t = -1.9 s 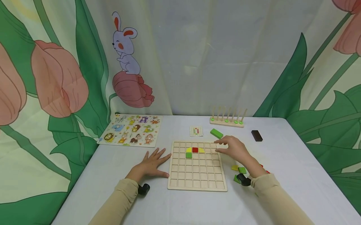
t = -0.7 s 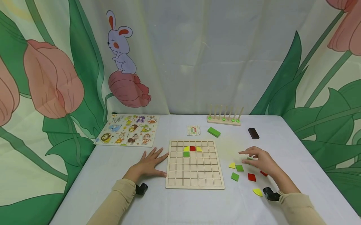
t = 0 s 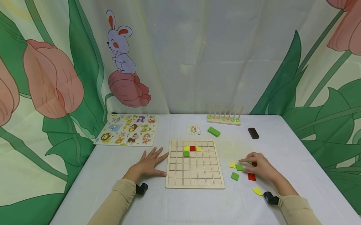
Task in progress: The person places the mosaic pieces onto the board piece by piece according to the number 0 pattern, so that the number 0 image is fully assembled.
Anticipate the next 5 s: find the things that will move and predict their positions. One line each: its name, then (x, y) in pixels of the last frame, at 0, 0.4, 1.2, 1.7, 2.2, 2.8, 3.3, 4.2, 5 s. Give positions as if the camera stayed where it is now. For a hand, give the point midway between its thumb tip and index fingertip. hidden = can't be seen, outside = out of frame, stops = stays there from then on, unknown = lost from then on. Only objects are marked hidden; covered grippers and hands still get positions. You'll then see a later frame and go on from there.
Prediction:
green square tile: (239, 167) (239, 167) (239, 160) (221, 151) (190, 155) (187, 159) stops
right hand: (243, 167) (243, 169) (243, 162) (225, 153) (193, 157) (189, 160) (189, 161) (192, 157) (222, 151)

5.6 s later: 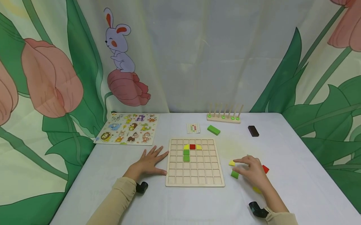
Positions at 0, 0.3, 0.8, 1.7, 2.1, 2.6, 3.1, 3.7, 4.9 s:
green square tile: (235, 174) (235, 174) (235, 174) (203, 159) (190, 161) (187, 164) stops
right hand: (235, 166) (237, 173) (239, 176) (207, 162) (192, 163) (189, 166) (189, 166) (192, 162) (257, 154)

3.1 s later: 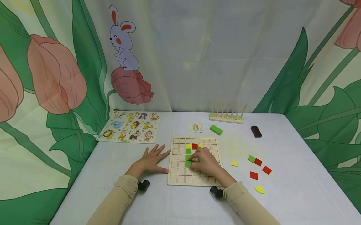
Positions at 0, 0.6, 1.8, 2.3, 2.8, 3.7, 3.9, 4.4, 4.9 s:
red square tile: (259, 161) (259, 161) (259, 161) (258, 162) (258, 162) (212, 148) (207, 147) (203, 150) (202, 151)
right hand: (191, 165) (194, 162) (260, 155) (262, 164) (262, 164) (214, 149) (209, 149) (205, 151) (204, 152)

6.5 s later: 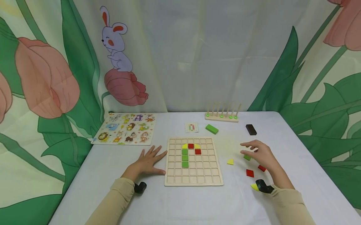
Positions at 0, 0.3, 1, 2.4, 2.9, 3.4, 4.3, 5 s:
red square tile: (262, 167) (262, 167) (262, 166) (221, 151) (201, 153) (198, 156) stops
right hand: (243, 149) (260, 160) (264, 168) (223, 152) (203, 155) (198, 157) (205, 152) (243, 160)

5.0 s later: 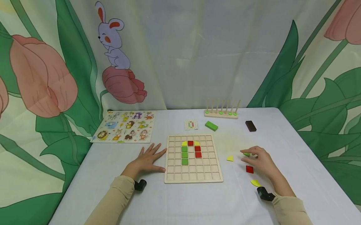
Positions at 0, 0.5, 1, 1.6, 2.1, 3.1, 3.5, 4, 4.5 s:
red square tile: (249, 169) (249, 169) (249, 168) (241, 159) (214, 155) (199, 160) stops
right hand: (243, 156) (251, 166) (252, 171) (243, 162) (217, 158) (201, 162) (200, 162) (201, 161) (222, 148)

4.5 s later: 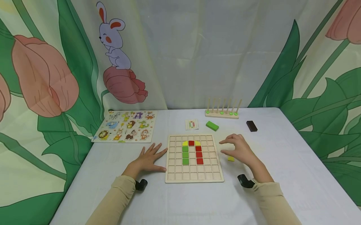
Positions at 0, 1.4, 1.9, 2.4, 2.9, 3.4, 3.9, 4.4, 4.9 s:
yellow quarter-circle tile: (231, 159) (231, 159) (231, 158) (231, 157) (231, 157) (227, 154) (225, 153) (196, 156) (186, 165)
right hand: (223, 148) (247, 153) (233, 159) (234, 159) (234, 160) (230, 157) (228, 155) (199, 160) (190, 169)

